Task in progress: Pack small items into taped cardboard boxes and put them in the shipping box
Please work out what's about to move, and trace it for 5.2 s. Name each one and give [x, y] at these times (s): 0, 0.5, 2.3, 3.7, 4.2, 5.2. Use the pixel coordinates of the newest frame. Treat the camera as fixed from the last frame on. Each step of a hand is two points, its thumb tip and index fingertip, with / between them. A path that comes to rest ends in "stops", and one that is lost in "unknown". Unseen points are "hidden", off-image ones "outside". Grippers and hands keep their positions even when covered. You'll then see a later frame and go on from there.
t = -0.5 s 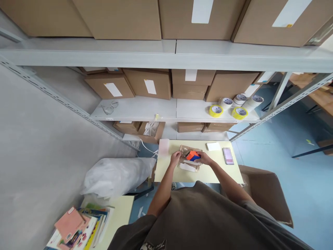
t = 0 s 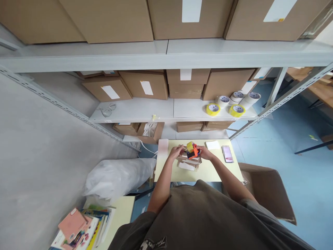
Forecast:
orange and blue tape dispenser: [193, 151] [193, 149] [187, 150] [200, 151] [207, 153] [229, 161]
left hand: [183, 145]/[184, 151] [180, 141]/[180, 144] unknown
right hand: [194, 156]/[196, 154] [194, 156]/[195, 151] [186, 152]/[190, 152] [197, 152]/[202, 152] [206, 155]/[211, 155] [228, 162]/[232, 162]

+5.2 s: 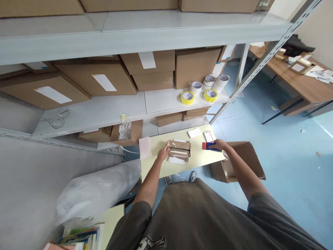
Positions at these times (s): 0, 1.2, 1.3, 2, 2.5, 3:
orange and blue tape dispenser: [210, 146] [214, 155] [214, 157] [197, 156] [194, 154] [198, 149]
left hand: [170, 148]/[168, 141] [169, 147]/[171, 151] [170, 148]/[171, 151] [170, 148]/[171, 150] [169, 145]/[169, 144] [168, 148]/[168, 146]
right hand: [209, 147]/[213, 146] [212, 154]/[219, 156] [212, 156]/[219, 158] [195, 156]/[200, 156] [194, 155]/[197, 153] [198, 151]/[200, 151]

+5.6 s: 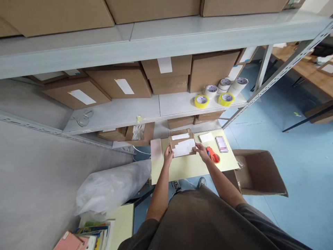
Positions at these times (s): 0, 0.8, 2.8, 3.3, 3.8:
small cardboard box: [183, 144] [183, 142] [191, 147] stops
pale pink padded pouch: [156, 149] [156, 149] [156, 148] [151, 151] [171, 143]
left hand: [174, 153]/[171, 144] [185, 151]/[187, 147] [153, 154]/[154, 152] [148, 154]/[148, 151] [165, 143]/[165, 143]
right hand: [194, 150]/[193, 144] [188, 145]/[186, 142] [158, 156]/[159, 150] [156, 152]/[157, 145] [177, 142]/[174, 138]

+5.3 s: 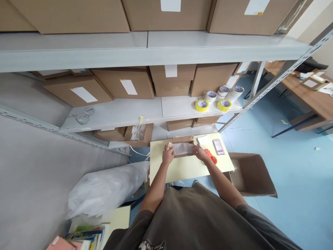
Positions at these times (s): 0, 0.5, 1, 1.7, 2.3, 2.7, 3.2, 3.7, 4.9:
small cardboard box: [183, 148] [184, 147] [183, 147] [183, 148] [179, 149] [179, 155] [177, 154] [177, 155] [180, 158]
orange and blue tape dispenser: [210, 157] [210, 157] [210, 157] [210, 157] [210, 157] [210, 157] [208, 154] [208, 156] [184, 155]
left hand: [174, 153]/[173, 148] [182, 159]/[179, 149] [177, 152]/[176, 149] [178, 151]/[177, 146] [173, 154]/[172, 147] [175, 157]/[171, 151] [175, 155]/[170, 150] stops

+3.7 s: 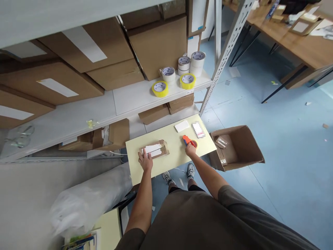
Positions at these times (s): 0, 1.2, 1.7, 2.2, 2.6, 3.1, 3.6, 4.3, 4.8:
small cardboard box: [155, 150] [157, 153] [157, 153] [157, 153] [157, 153] [157, 153] [155, 152] [155, 151] [146, 153]
orange and blue tape dispenser: [189, 142] [155, 152] [153, 152] [152, 153] [159, 149] [159, 148] [159, 149] [174, 144] [161, 147]
left hand: [149, 153]/[144, 149] [146, 153]/[148, 150] [141, 150]/[144, 150] [143, 150]/[145, 149] [133, 157]/[133, 157] [141, 156]/[138, 154] [143, 156]/[142, 155] [146, 150]/[147, 151] [137, 154]/[139, 155]
right hand: [186, 148]/[187, 143] [157, 156]/[159, 151] [154, 156]/[157, 151] [151, 156]/[155, 151] [158, 152]/[164, 149] [159, 151]/[161, 148] [157, 152]/[162, 147] [170, 145]/[178, 143] [160, 146]/[168, 146]

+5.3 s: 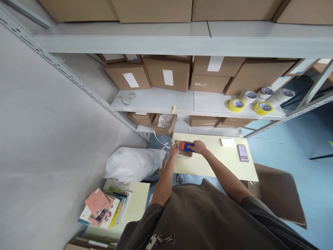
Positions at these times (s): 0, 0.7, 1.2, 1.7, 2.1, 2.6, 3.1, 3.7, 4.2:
small cardboard box: [201, 150] [213, 153] [210, 151] [196, 148] [206, 151] [216, 152] [203, 146] [201, 147] [205, 147]
orange and blue tape dispenser: [188, 147] [222, 153] [237, 161] [202, 149] [212, 152] [245, 162] [219, 149] [207, 147] [230, 153]
right hand: [188, 146]/[193, 147] [223, 153]/[227, 155] [237, 161]/[242, 164] [202, 148]/[206, 149] [213, 152]/[215, 152] [246, 162]/[249, 163] [222, 149]/[225, 150] [211, 147]/[214, 147] [232, 153]/[236, 155]

